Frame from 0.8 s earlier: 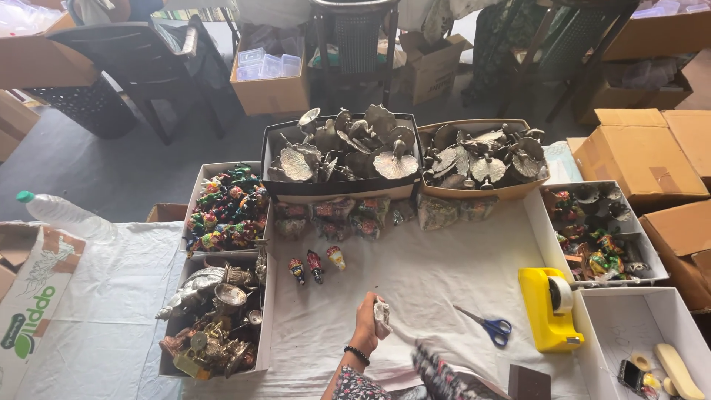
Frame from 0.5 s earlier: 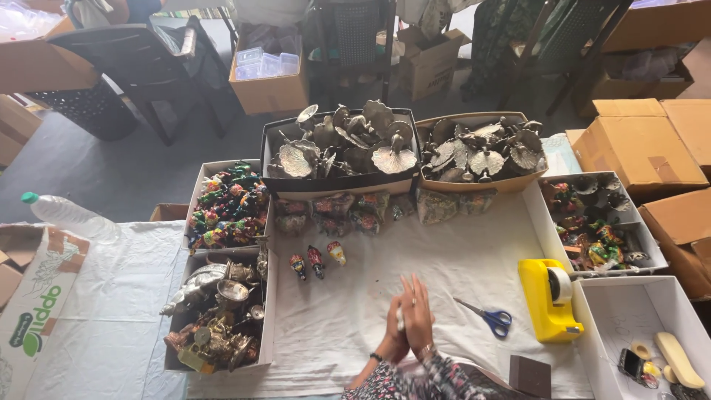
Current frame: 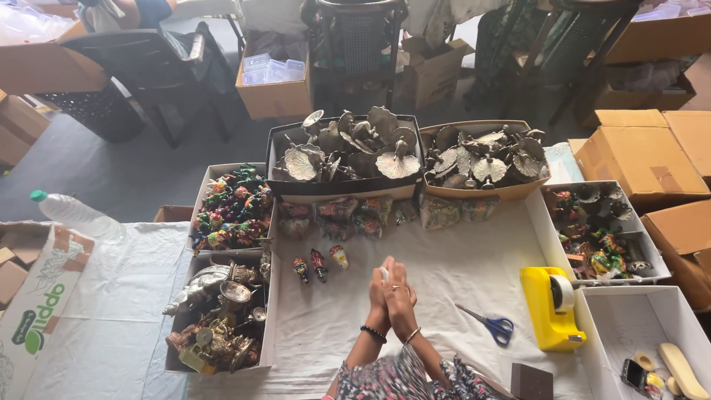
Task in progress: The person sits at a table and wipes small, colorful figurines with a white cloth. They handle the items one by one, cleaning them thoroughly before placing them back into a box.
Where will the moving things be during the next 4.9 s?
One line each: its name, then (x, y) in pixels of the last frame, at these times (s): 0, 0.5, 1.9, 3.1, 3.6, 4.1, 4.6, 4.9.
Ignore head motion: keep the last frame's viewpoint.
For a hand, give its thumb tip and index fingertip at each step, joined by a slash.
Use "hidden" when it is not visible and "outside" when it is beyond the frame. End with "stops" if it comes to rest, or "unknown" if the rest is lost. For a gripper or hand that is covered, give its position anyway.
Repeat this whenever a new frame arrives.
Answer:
small dark red figurine: hidden hidden hidden (399, 272) (394, 266) (411, 282) (388, 294) (368, 263)
small white wiping cloth: (384, 274) hidden hidden (406, 262) (426, 255) (415, 275) hidden hidden
left hand: (379, 270)/(394, 266) (378, 269)/(392, 267) (380, 266)/(392, 251) (385, 267)/(395, 261) (398, 268)/(398, 257) (406, 284)/(411, 286) (390, 289)/(388, 283) (368, 255)/(369, 255)
right hand: (386, 285)/(391, 262) (389, 268)/(379, 256) (388, 272)/(385, 256) (416, 255)/(399, 257) (430, 242)/(420, 245) (422, 264)/(418, 284) (402, 286)/(398, 284) (413, 300)/(412, 299)

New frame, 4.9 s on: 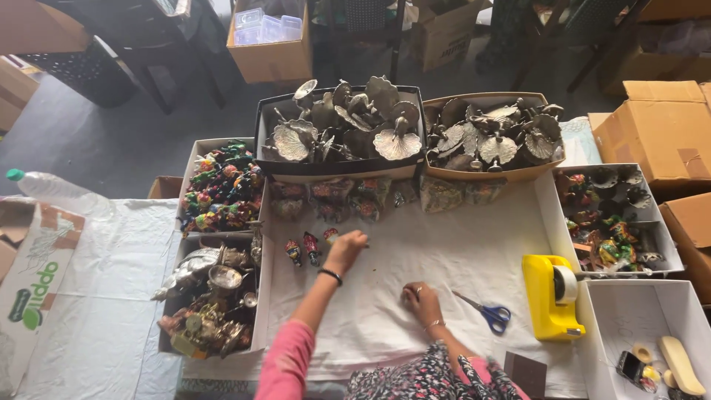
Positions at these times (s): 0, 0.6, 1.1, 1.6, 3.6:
left hand: (362, 241)/(362, 241) (351, 236)/(352, 237) (351, 237)/(351, 232) (252, 206)/(225, 191) (219, 157)/(207, 142)

